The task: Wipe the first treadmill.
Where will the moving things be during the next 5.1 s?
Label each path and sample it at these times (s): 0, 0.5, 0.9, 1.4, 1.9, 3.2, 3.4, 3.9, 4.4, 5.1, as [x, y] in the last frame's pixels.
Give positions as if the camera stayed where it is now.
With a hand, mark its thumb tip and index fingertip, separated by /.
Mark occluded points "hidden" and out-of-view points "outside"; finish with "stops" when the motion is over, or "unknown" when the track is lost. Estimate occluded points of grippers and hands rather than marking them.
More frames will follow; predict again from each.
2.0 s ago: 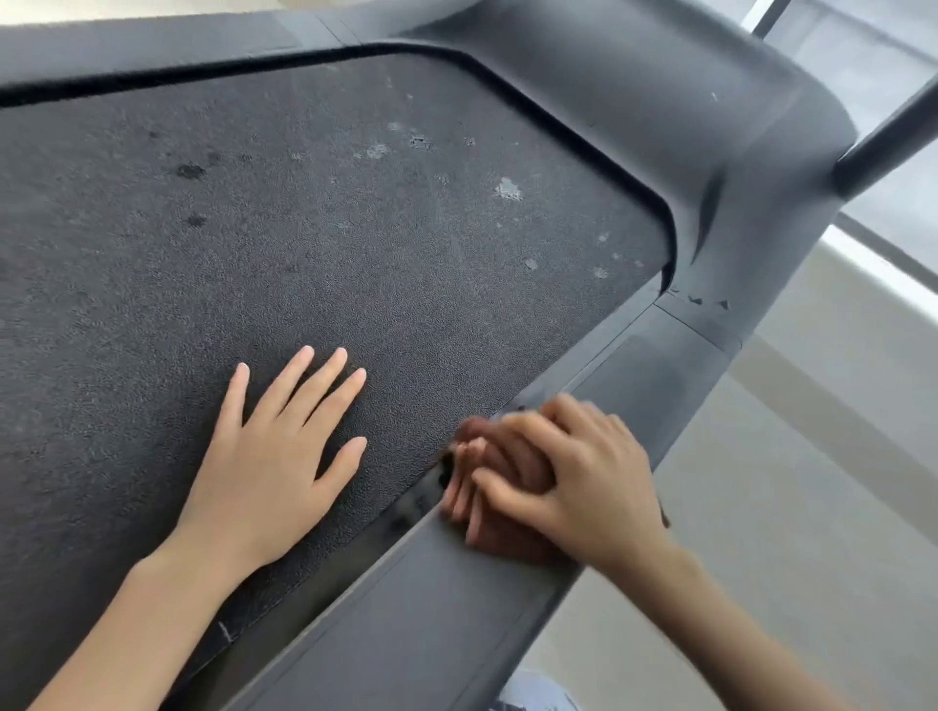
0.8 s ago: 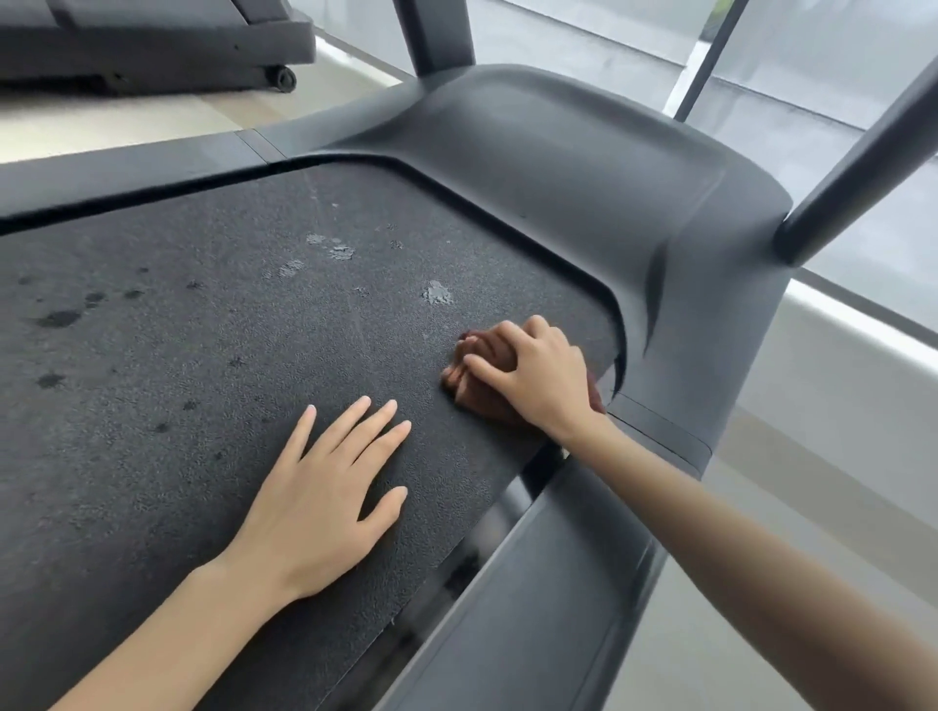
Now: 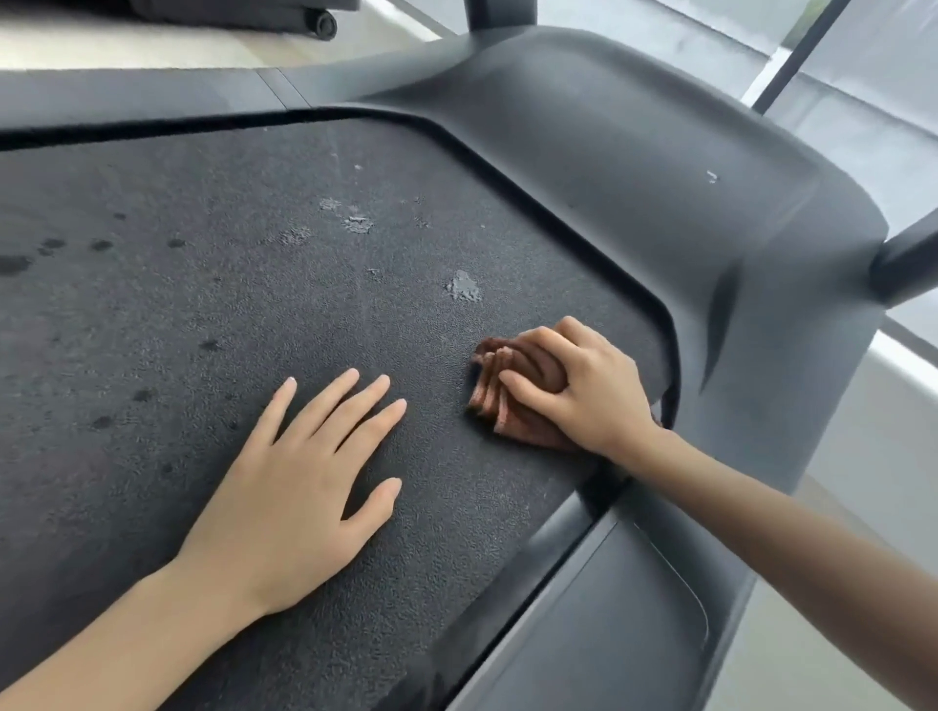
folded brown cloth: [532, 393] [573, 266] [423, 305] [454, 304] [370, 427] outside outside [266, 467] outside hidden
left hand: [393, 484]/[395, 416] [395, 487]/[400, 418] [381, 485]/[389, 426] [157, 677]/[224, 585] outside unknown
right hand: [508, 376]/[513, 351] [551, 233]/[580, 238] [380, 277]/[417, 270] [419, 271]/[462, 266] [322, 409]/[368, 366] outside outside [190, 443]/[285, 410] unknown

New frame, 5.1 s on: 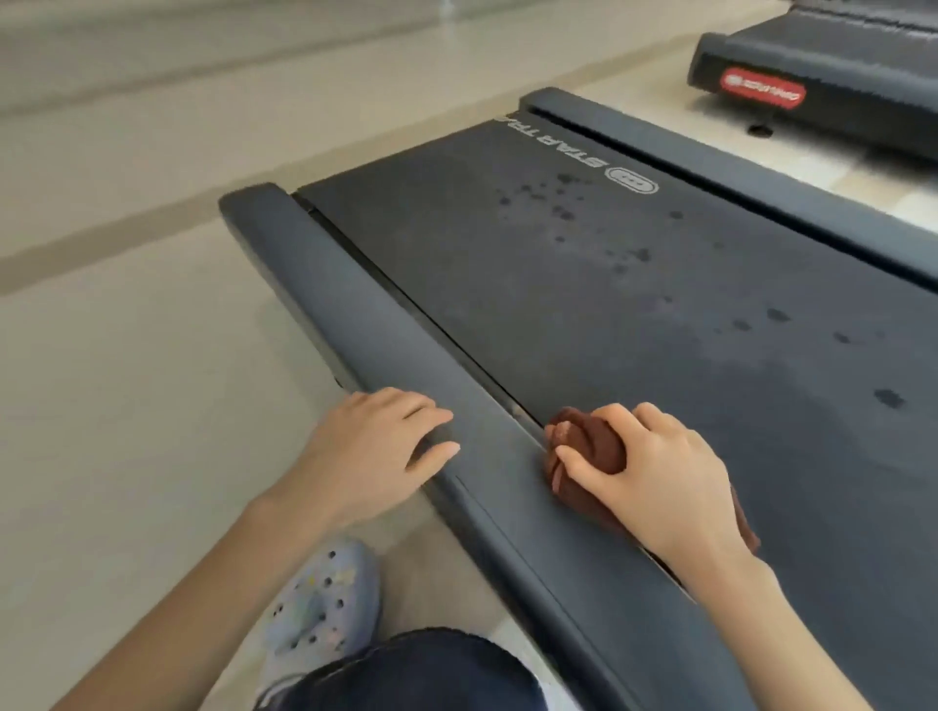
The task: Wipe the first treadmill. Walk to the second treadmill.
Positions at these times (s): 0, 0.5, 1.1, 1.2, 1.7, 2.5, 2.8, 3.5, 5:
folded brown cloth: [623, 472] [342, 409] outside outside hidden hidden hidden outside outside
left hand: [457, 440]/[444, 426] [199, 449]/[206, 437] outside outside unknown
right hand: [562, 445]/[588, 432] [273, 403]/[316, 377] outside outside unknown

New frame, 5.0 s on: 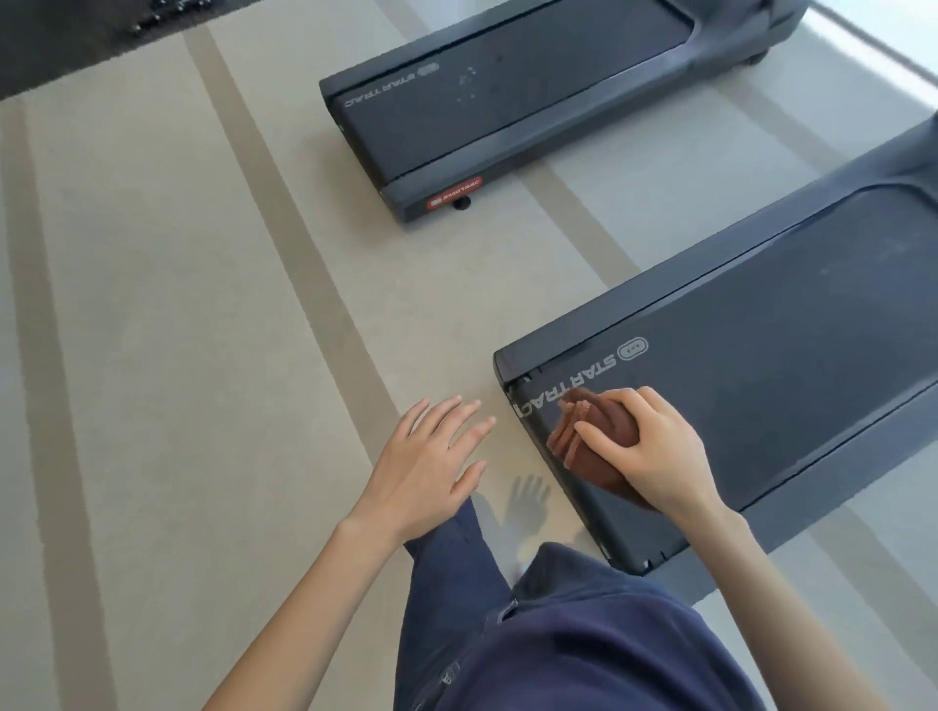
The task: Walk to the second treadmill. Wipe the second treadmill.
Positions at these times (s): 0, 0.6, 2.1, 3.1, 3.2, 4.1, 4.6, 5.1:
folded brown cloth: [608, 447] [483, 320] [475, 60] [558, 190] [568, 204] [574, 380] [578, 409] [579, 408]
left hand: [478, 462]/[484, 424] [389, 297]/[411, 277] [465, 23]/[492, 29] [592, 120]/[614, 136] [607, 131]/[627, 148] [594, 339]/[603, 355] [591, 374]/[600, 392] [595, 369]/[594, 384]
right hand: [582, 423]/[592, 404] [473, 293]/[497, 294] [482, 39]/[501, 58] [584, 178]/[584, 204] [594, 193]/[593, 219] [589, 373]/[585, 391] [597, 407]/[591, 421] [596, 405]/[591, 420]

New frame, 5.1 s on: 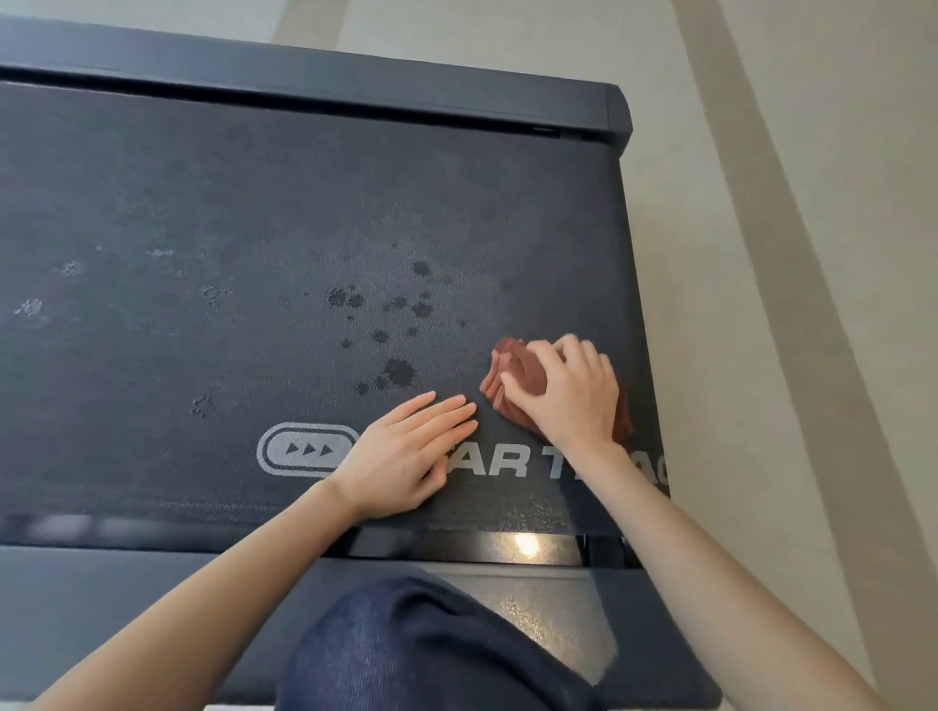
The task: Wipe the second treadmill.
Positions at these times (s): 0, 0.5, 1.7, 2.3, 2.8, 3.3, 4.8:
folded brown cloth: [542, 390] [476, 380] [416, 318] [399, 302] [467, 446] [501, 280] [324, 267]
left hand: [443, 453]/[466, 422] [312, 452]/[311, 402] [316, 423]/[309, 371] [316, 422]/[309, 372] [316, 421]/[308, 372] [317, 422]/[310, 371] [80, 421]/[53, 376]
right hand: [508, 368]/[533, 352] [436, 363]/[459, 344] [383, 313]/[405, 296] [366, 295]/[390, 280] [433, 443]/[448, 415] [467, 260]/[498, 251] [284, 254]/[320, 239]

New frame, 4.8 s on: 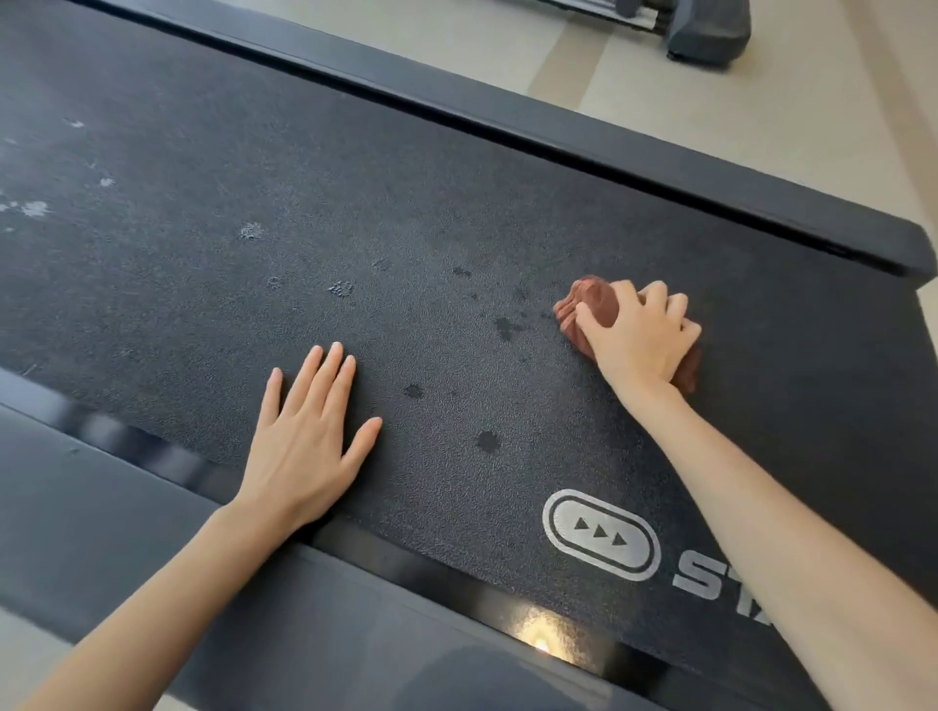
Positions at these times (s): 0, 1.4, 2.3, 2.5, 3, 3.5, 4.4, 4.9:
folded brown cloth: [616, 328] [578, 476] [603, 479] [647, 361] [585, 478] [579, 288] [443, 294] [482, 263]
left hand: [378, 417]/[349, 360] [398, 429]/[410, 368] [396, 433]/[410, 372] [394, 432]/[410, 374] [401, 427]/[412, 373] [396, 430]/[410, 373] [343, 393]/[354, 343] [343, 388]/[351, 341]
right hand: [585, 305]/[615, 299] [538, 457]/[560, 431] [571, 459]/[589, 431] [614, 332]/[639, 319] [559, 485]/[578, 419] [556, 269]/[586, 242] [419, 288]/[440, 261] [461, 252]/[484, 230]

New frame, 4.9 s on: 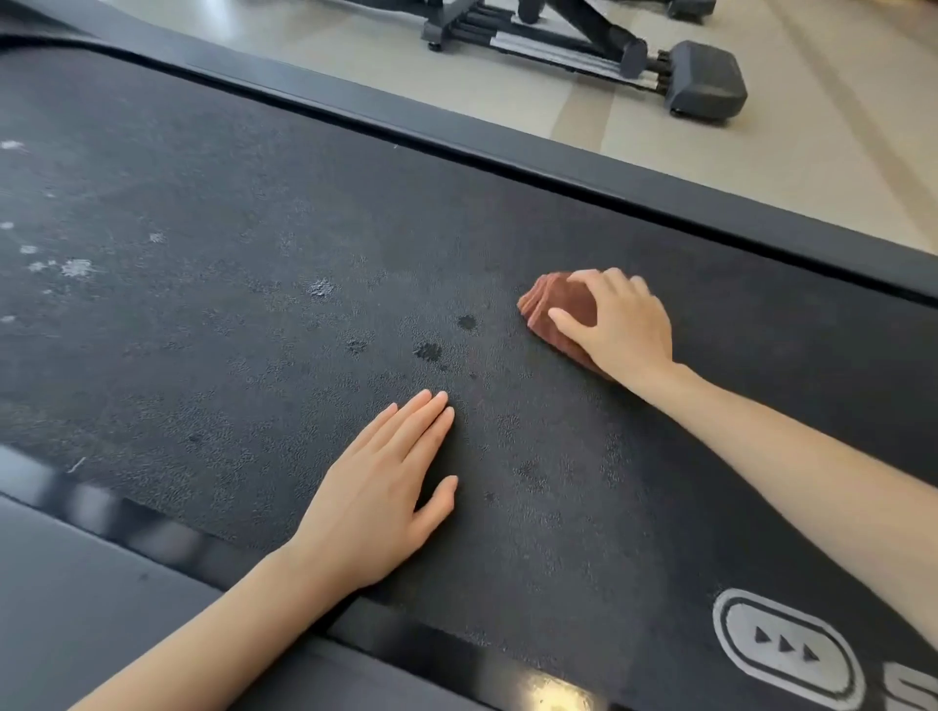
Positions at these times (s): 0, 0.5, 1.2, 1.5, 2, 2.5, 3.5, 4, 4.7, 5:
folded brown cloth: [575, 320] [544, 535] [523, 394] [495, 577] [552, 293] [458, 358] [454, 311] [398, 468] [394, 549] [474, 402]
left hand: [457, 474]/[449, 414] [448, 477]/[445, 415] [414, 477]/[420, 420] [406, 470]/[405, 411] [376, 477]/[394, 423] [376, 475]/[396, 419] [339, 503]/[367, 453] [242, 544]/[266, 487] [241, 547]/[264, 492] [243, 548]/[262, 495]
right hand: [553, 309]/[573, 285] [525, 547]/[534, 488] [504, 389]/[524, 351] [472, 591]/[474, 522] [529, 274]/[555, 251] [443, 358]/[450, 315] [434, 298]/[456, 265] [380, 484]/[365, 428] [380, 567]/[369, 501] [450, 403]/[448, 348]

